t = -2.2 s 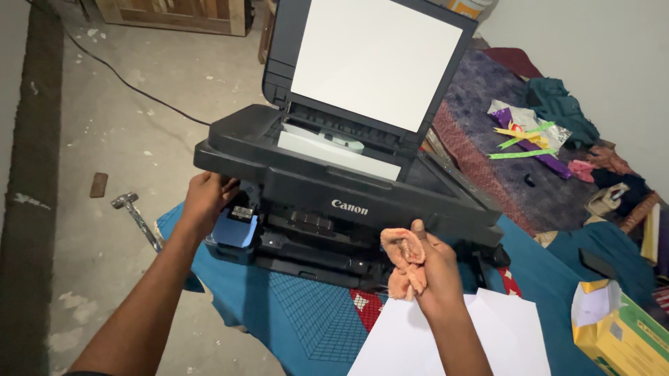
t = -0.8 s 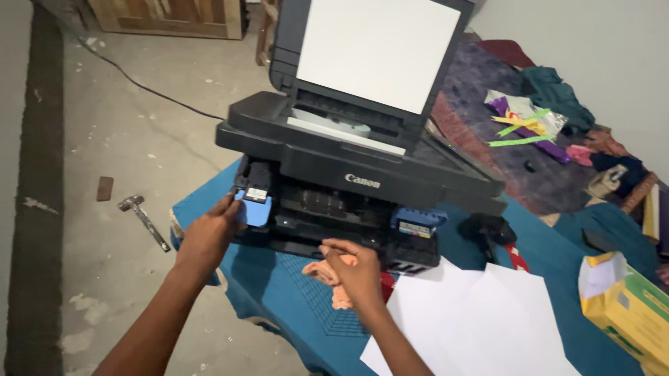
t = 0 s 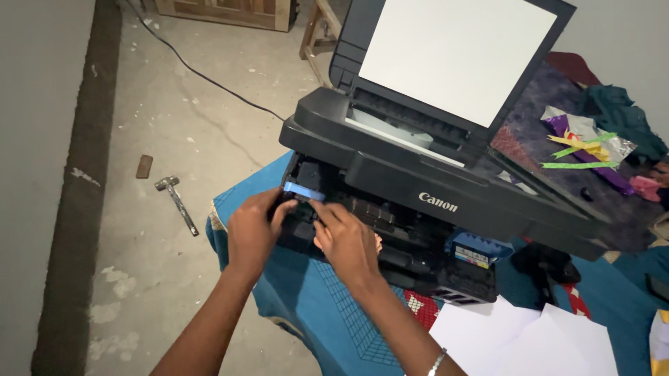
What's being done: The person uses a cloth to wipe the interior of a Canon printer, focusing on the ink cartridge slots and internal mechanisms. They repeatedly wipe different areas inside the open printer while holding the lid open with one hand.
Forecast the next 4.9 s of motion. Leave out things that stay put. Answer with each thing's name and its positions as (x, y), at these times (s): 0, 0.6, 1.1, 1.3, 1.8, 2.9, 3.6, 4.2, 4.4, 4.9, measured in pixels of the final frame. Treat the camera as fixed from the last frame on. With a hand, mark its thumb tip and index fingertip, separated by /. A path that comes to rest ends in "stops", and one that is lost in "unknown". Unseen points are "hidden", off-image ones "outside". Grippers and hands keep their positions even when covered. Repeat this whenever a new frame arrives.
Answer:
orange cloth: (376, 243) (333, 223) (323, 245) (310, 240) (303, 233) (340, 216) (338, 216) (338, 216) (337, 216) (313, 226)
blue ink tank cover: (303, 192) (312, 178) (315, 171) stops
black rubber ink tank cap: hidden (299, 221) (299, 221) (299, 221) (298, 216) (297, 212) (296, 209) (298, 209) (300, 210) (304, 205)
left hand: (294, 201)/(282, 189) (305, 228)/(282, 199) (313, 253)/(266, 203) (315, 248)/(266, 196) (311, 234)/(267, 197) (316, 234)/(274, 198) (315, 234)/(272, 199) (316, 233)/(275, 200) stops
right hand: (316, 225)/(312, 202) (329, 204)/(331, 186) (315, 230)/(318, 222) (300, 228)/(303, 215) (293, 221)/(299, 210) (297, 222)/(298, 207) (296, 218)/(299, 206) (297, 217)/(300, 205) (299, 215)/(301, 205) (304, 213)/(306, 202)

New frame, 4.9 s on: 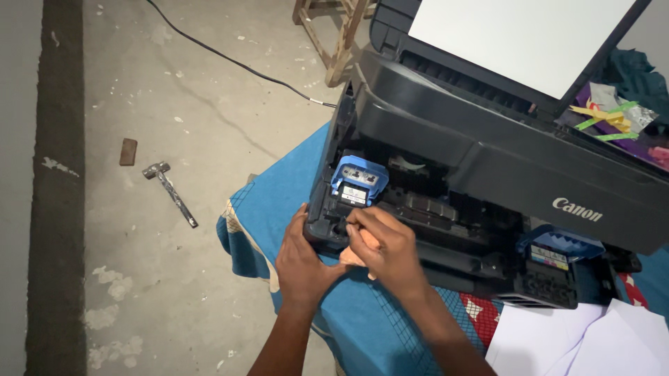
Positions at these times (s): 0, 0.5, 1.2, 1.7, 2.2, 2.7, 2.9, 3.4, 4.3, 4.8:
orange cloth: (361, 249) (373, 243) (376, 237) (372, 237) (374, 239) (373, 240) (379, 241) (410, 281) (351, 260) (355, 260)
black rubber ink tank cap: (346, 220) (349, 210) (351, 208) (348, 208) (346, 215) (344, 218) (340, 224) stops
right hand: (347, 231)/(349, 216) (354, 214)/(349, 211) (357, 207)/(355, 211) (352, 208)/(349, 210) (354, 216)/(350, 214) (356, 222)/(351, 216) (360, 221)/(356, 214) (391, 259)/(392, 250) (338, 241)/(345, 226) (347, 240)/(352, 223)

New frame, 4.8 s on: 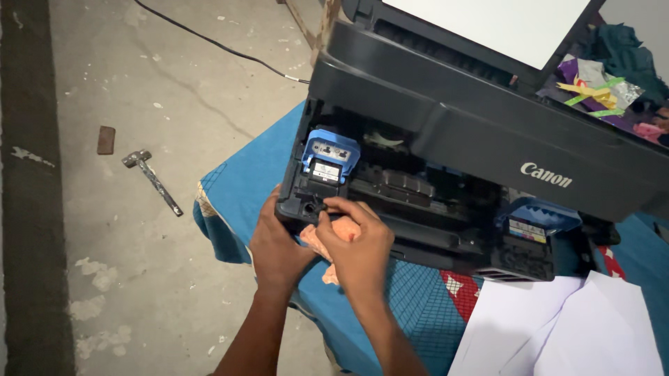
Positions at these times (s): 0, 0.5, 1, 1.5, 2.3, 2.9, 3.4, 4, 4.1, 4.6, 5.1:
orange cloth: (330, 237) (325, 241) (320, 241) (315, 240) (433, 355) (528, 317) (521, 286) (524, 278) (525, 279) (586, 284) (580, 276)
black rubber ink tank cap: (318, 207) (314, 210) (311, 210) (308, 205) (290, 205) stops
left hand: (329, 229)/(277, 191) (322, 225)/(276, 194) (319, 222)/(276, 194) (315, 222)/(274, 193) (317, 234)/(248, 193) (380, 270)/(329, 254) (390, 274)/(353, 258) (390, 274)/(353, 255) stops
right hand: (323, 217)/(327, 200) (314, 221)/(321, 206) (310, 222)/(319, 206) (306, 221)/(317, 201) (428, 331)/(435, 324) (524, 295)/(527, 284) (513, 267)/(517, 253) (513, 264)/(512, 253) (513, 264)/(512, 254) (512, 264)/(512, 249) (508, 267)/(510, 253)

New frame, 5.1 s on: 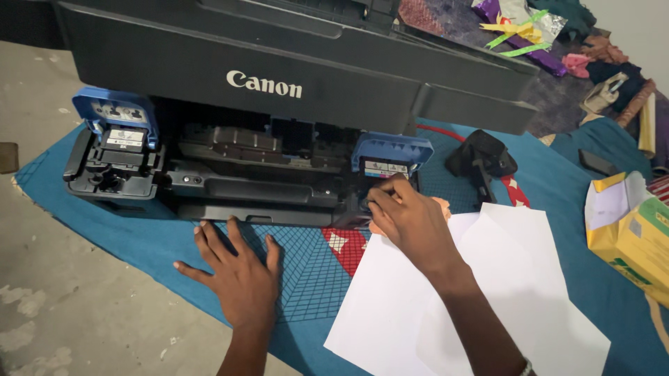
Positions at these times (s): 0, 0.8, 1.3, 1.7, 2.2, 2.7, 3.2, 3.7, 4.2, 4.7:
orange cloth: (439, 210) (445, 197) (393, 219) (400, 216) (399, 213) (402, 213) (404, 213) (418, 226) (469, 212) (465, 197)
black rubber ink tank cap: (368, 200) (374, 195) (375, 196) (375, 192) (375, 187) (376, 188) (377, 190) (363, 199) stops
right hand: (372, 213)/(374, 198) (380, 204)/(382, 190) (378, 205)/(375, 191) (381, 196)/(379, 185) (386, 191)/(381, 182) (385, 190)/(381, 182) (383, 193)/(381, 182) (399, 208)/(396, 197) (392, 207)/(392, 198) (398, 214)/(387, 200)

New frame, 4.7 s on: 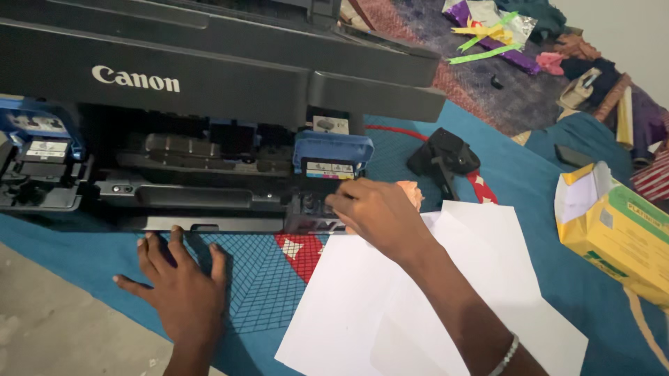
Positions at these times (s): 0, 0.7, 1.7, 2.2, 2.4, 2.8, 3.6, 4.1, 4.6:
orange cloth: (409, 194) (404, 187) (397, 187) (396, 187) (393, 186) (351, 216) (361, 209) (361, 211) (375, 212)
black rubber ink tank cap: (329, 203) (327, 201) (329, 198) (330, 198) (330, 198) (330, 197) (340, 183) (338, 192) (328, 203)
right hand: (345, 215)/(331, 201) (333, 210)/(328, 199) (337, 213)/(334, 199) (341, 211)/(331, 195) (344, 210)/(333, 192) (334, 206)/(329, 195) (345, 193)/(341, 178) (342, 200)/(339, 185) (353, 202)/(351, 189)

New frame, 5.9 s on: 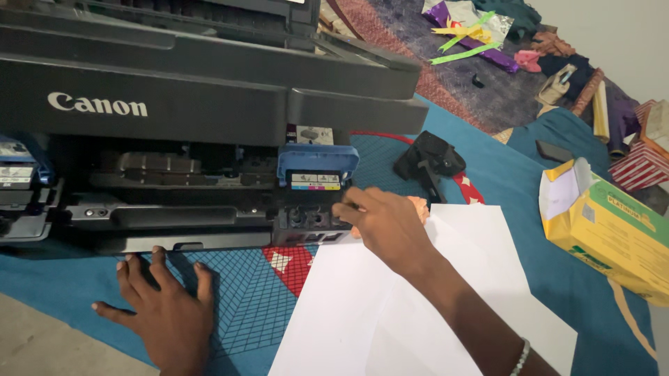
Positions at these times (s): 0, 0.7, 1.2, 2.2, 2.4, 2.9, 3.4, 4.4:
orange cloth: (416, 209) (412, 206) (411, 206) (355, 227) (356, 227) (367, 226) (370, 223) (357, 237)
black rubber ink tank cap: (337, 215) (336, 212) (336, 212) (337, 210) (337, 209) (344, 204) (347, 201) (340, 216)
right hand: (356, 226)/(339, 212) (352, 224)/(334, 209) (351, 224)/(332, 210) (352, 211)/(332, 206) (340, 211)/(332, 205) (350, 207)/(344, 200) (355, 203)/(348, 198) (345, 227)/(342, 214)

